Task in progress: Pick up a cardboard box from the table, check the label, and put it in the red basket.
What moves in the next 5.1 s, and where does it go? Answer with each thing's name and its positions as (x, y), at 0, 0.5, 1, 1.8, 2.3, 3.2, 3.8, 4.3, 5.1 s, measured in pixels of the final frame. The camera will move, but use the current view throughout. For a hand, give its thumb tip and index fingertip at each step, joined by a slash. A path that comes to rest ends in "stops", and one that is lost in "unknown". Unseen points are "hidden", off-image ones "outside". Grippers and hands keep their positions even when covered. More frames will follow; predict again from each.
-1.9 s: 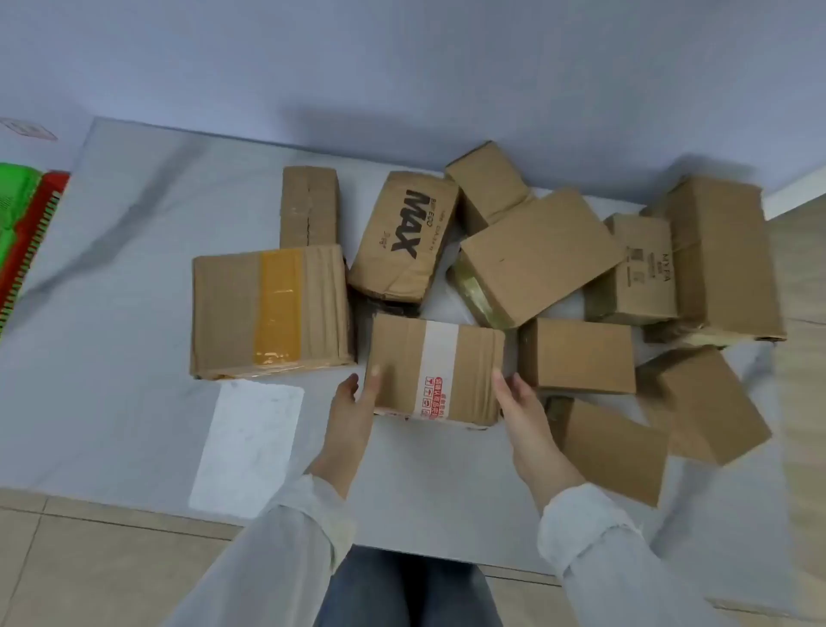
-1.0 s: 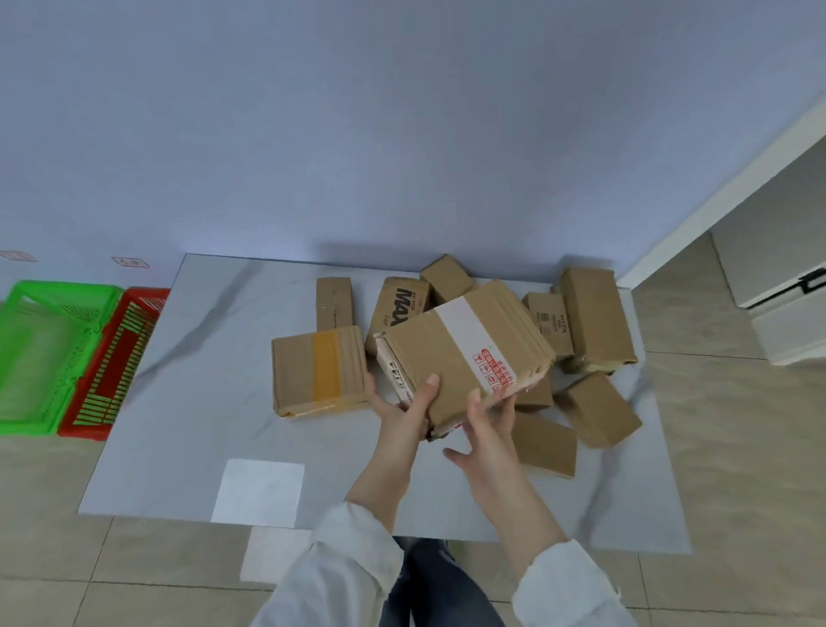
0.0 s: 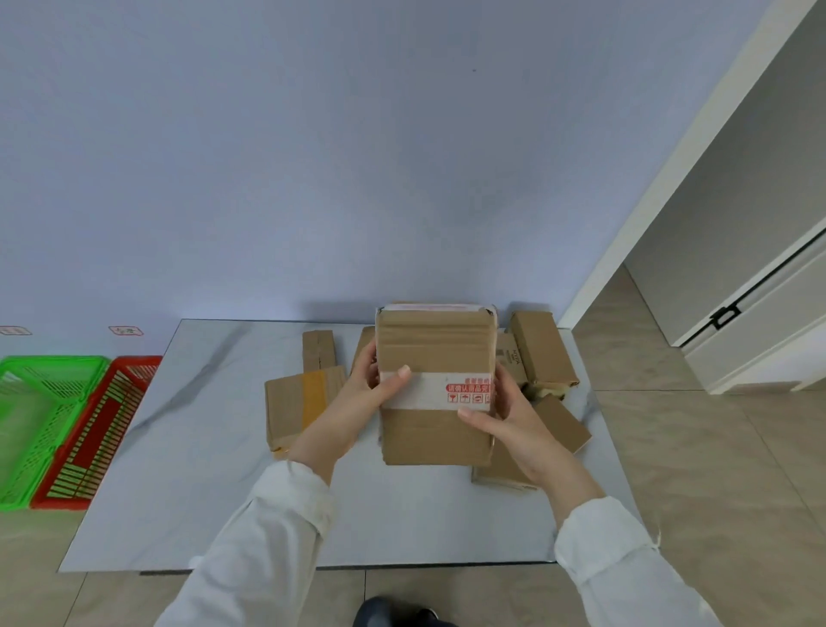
cardboard box with white and red tape: (436, 385) (446, 375) (449, 375) (437, 361) (441, 389) (441, 352) (445, 359) (432, 372) outside
left hand: (419, 369)/(398, 335) (383, 337)/(417, 336) (417, 383)/(402, 331) (409, 363)/(349, 342) (382, 349)/(378, 335) (397, 346)/(393, 321) (395, 352)/(391, 333) (389, 371)/(379, 357) outside
right hand: (449, 414)/(473, 357) (486, 375)/(467, 359) (499, 364)/(491, 337) (476, 385)/(498, 354) (504, 364)/(523, 330) (472, 381)/(500, 330) (470, 382)/(491, 342) (464, 393)/(476, 351) (32, 540)/(86, 469)

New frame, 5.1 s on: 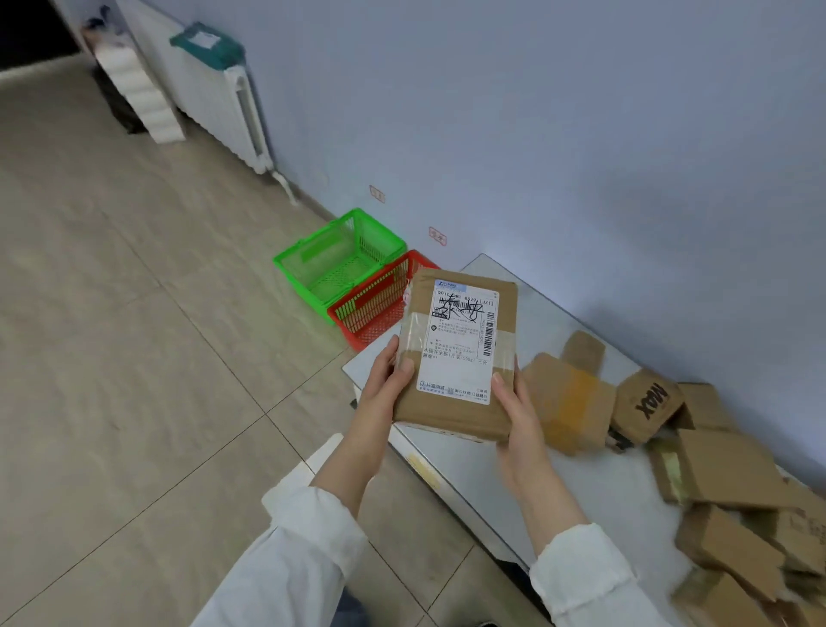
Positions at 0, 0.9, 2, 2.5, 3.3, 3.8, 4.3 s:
cardboard box with white and red tape: (458, 354) (298, 185) (389, 245) (405, 290) (400, 300) (401, 294) (403, 302)
left hand: (418, 359)/(406, 329) (272, 190)/(278, 191) (373, 238)/(377, 238) (393, 285)/(398, 282) (389, 297)/(395, 286) (403, 294)/(407, 283) (403, 303)/(409, 291)
right hand: (481, 374)/(499, 345) (311, 199)/(336, 201) (386, 254)/(405, 264) (404, 304)/(414, 304) (402, 316)/(412, 316) (405, 296)/(420, 295) (408, 300)/(418, 301)

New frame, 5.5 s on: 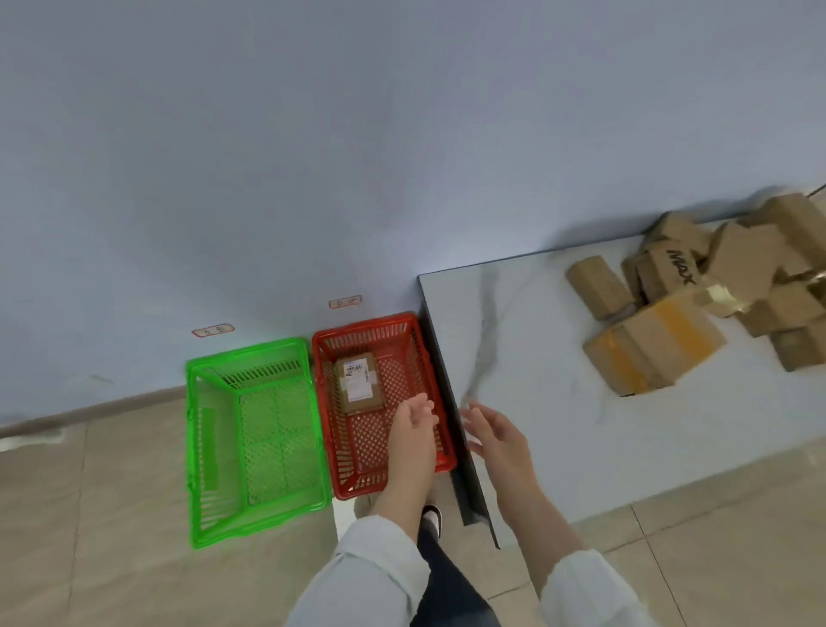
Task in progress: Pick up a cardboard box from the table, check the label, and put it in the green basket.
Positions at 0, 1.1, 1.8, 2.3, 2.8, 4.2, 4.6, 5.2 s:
small plain cardboard box with label: (803, 345) (803, 345) (803, 345) (811, 358) outside outside outside outside
left hand: (425, 406)/(427, 393) outside outside outside/(790, 339) outside outside outside outside
right hand: (468, 410)/(462, 406) outside outside outside outside outside outside outside

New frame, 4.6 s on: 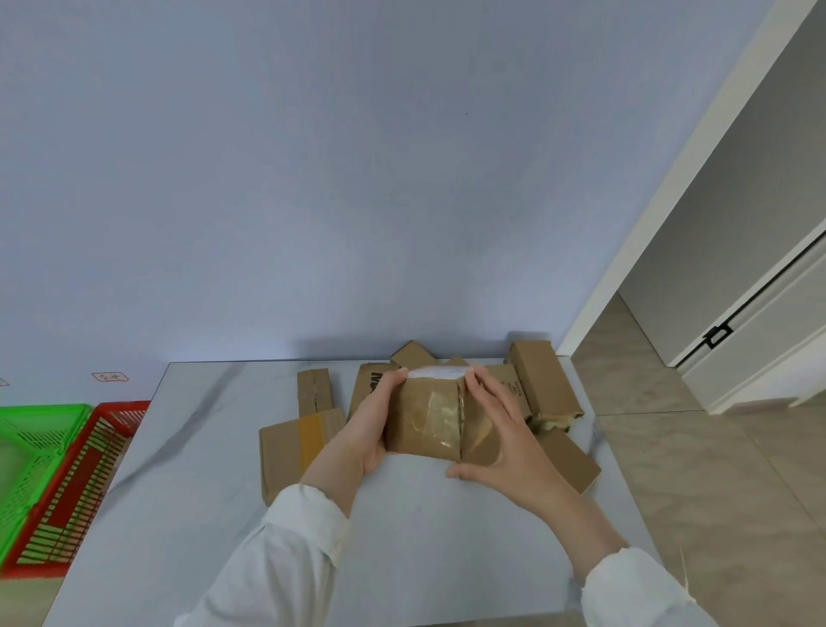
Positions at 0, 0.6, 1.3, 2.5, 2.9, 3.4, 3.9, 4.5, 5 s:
small plain cardboard box with label: (436, 414) (448, 385) (443, 392) (403, 405) (181, 495) outside outside outside outside
left hand: (408, 369)/(423, 384) (426, 387)/(409, 352) (419, 392)/(407, 357) (382, 425)/(373, 400) (124, 545)/(135, 508) outside outside outside outside
right hand: (439, 469)/(466, 368) (462, 410)/(466, 378) (457, 425)/(471, 380) (421, 440)/(434, 390) (186, 532)/(220, 463) outside outside outside outside

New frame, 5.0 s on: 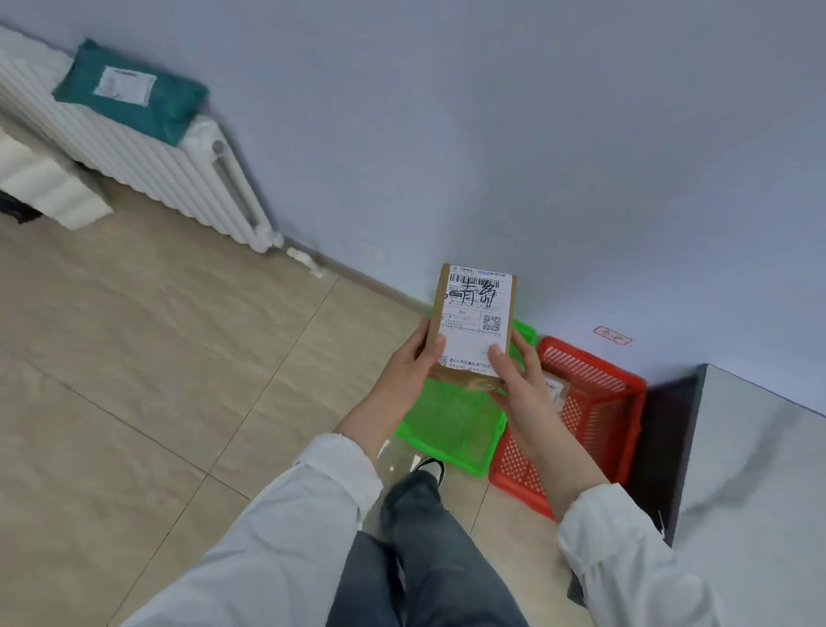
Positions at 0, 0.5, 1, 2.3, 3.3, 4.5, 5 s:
small plain cardboard box with label: (472, 326) (480, 329) (450, 348) stops
left hand: (455, 329)/(443, 311) (464, 329)/(459, 316) (439, 350)/(435, 340) (447, 348)/(449, 334) (456, 354)/(459, 344) outside outside
right hand: (485, 347)/(503, 326) (486, 342)/(498, 338) (452, 357)/(459, 353) (452, 346)/(462, 336) (482, 354)/(489, 351) outside outside

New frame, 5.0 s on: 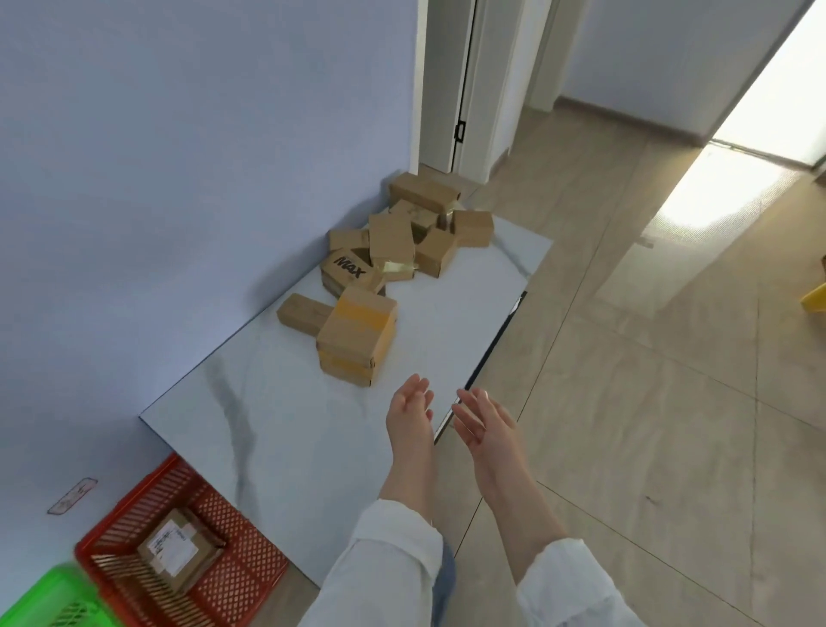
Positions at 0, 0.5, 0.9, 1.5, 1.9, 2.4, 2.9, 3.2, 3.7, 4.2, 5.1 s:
cardboard box with yellow tape: (357, 335) (357, 335) (357, 335) (357, 335) (363, 332) (360, 286) (361, 213) (372, 214) (397, 182) (392, 180) (388, 171)
left hand: (418, 394)/(422, 376) (435, 272)/(435, 264) (411, 242)/(407, 239) (339, 305)/(323, 327) (337, 334)/(329, 354) (325, 290)/(322, 313) (355, 216)/(323, 230) (336, 216)/(317, 231) (363, 168)/(341, 163) (346, 150)/(330, 187) (351, 178)/(337, 169)
right hand: (477, 392)/(466, 389) (478, 268)/(472, 271) (445, 233)/(438, 239) (380, 268)/(386, 274) (358, 310)/(361, 303) (373, 269)/(365, 256) (386, 198)/(373, 196) (402, 189)/(389, 191) (417, 156)/(402, 149) (418, 169)/(407, 142) (424, 142)/(410, 144)

